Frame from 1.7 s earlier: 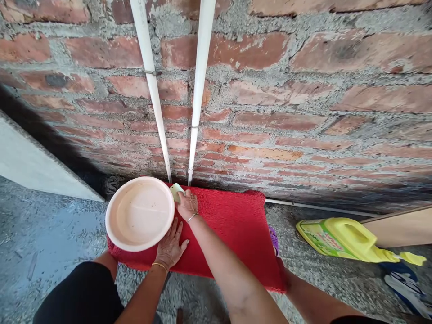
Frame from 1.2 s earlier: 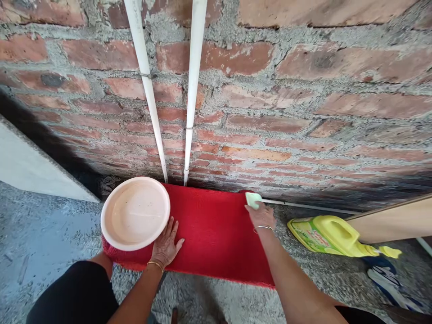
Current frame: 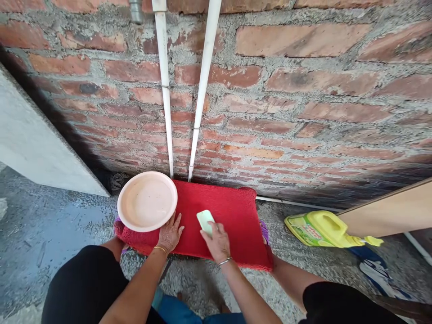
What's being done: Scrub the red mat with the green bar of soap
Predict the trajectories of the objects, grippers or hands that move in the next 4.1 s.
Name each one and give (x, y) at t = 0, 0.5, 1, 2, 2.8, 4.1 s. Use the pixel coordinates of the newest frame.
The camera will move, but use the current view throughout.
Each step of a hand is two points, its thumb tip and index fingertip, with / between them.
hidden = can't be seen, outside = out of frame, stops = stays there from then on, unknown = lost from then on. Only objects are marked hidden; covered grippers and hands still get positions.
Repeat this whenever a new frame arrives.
pale green bar of soap: (206, 221) (210, 228) (179, 230) hidden (216, 251) (242, 243)
left hand: (181, 226)/(180, 214) (162, 233)/(168, 226) (155, 235)/(157, 232) (173, 230)/(179, 220) stops
right hand: (205, 230)/(208, 222) (207, 239)/(211, 234) (178, 245)/(181, 233) unknown

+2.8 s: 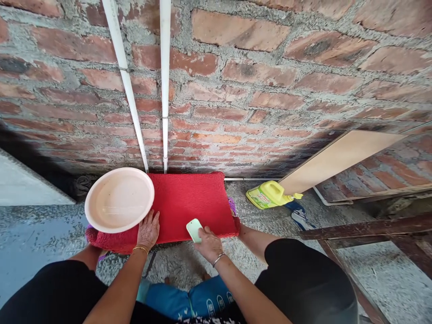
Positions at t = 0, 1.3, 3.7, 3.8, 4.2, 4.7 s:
pale green bar of soap: (195, 230) (216, 218) hidden (227, 206) (186, 211) (186, 205)
right hand: (200, 244)/(201, 234) (219, 230)/(221, 223) unknown

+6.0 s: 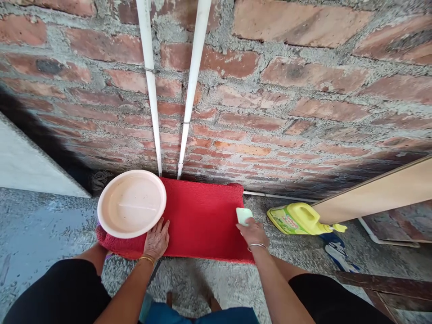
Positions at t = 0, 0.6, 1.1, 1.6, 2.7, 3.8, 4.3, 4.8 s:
pale green bar of soap: (244, 217) (176, 204) (225, 214) (214, 218) (246, 210) (204, 190) (197, 181) (255, 200)
right hand: (239, 222)/(244, 222) (177, 215)/(179, 208) (219, 223)/(225, 220) (213, 230)/(217, 225) (239, 213)/(245, 215) (194, 197)/(198, 193) (197, 190)/(199, 185) (244, 203)/(251, 203)

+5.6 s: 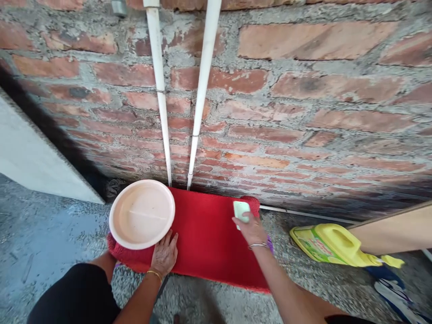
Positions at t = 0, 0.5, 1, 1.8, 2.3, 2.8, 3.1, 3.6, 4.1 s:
pale green bar of soap: (242, 212) (191, 213) (263, 234) (198, 238) (194, 247) (162, 253) (199, 259) (175, 223) (239, 244)
left hand: (173, 245)/(176, 233) (173, 245)/(176, 233) (172, 244)/(176, 234) (155, 245)/(158, 240) (151, 245)/(152, 247) (149, 244)/(151, 246) (151, 245)/(152, 245) (155, 246)/(158, 242) (173, 246)/(177, 234)
right hand: (234, 218)/(240, 217) (188, 224)/(193, 217) (246, 235)/(254, 236) (190, 244)/(197, 242) (186, 256)/(193, 251) (155, 270)/(162, 261) (191, 269)/(198, 268) (163, 231)/(172, 227) (230, 247)/(237, 251)

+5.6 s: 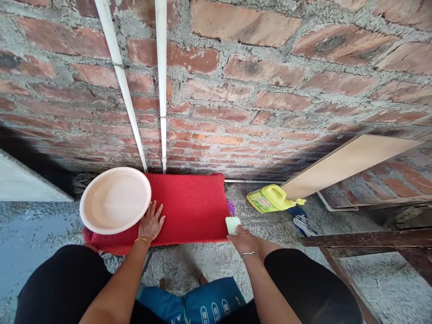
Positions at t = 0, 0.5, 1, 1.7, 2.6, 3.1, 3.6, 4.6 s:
pale green bar of soap: (233, 226) (232, 230) (199, 247) (218, 210) (219, 214) (190, 212) (191, 209) (193, 202)
right hand: (229, 233)/(233, 230) (231, 242)/(231, 233) (210, 252)/(198, 244) (220, 222)/(222, 216) (220, 225)/(221, 218) (193, 221)/(195, 216) unknown

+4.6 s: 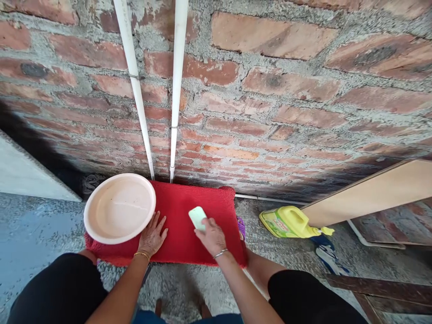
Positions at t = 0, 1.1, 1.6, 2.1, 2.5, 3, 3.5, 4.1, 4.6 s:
pale green bar of soap: (198, 218) (170, 208) (177, 204) (184, 201) (229, 207) (172, 189) (230, 198) (166, 196) (160, 197)
right hand: (198, 230)/(201, 225) (171, 218)/(174, 211) unknown

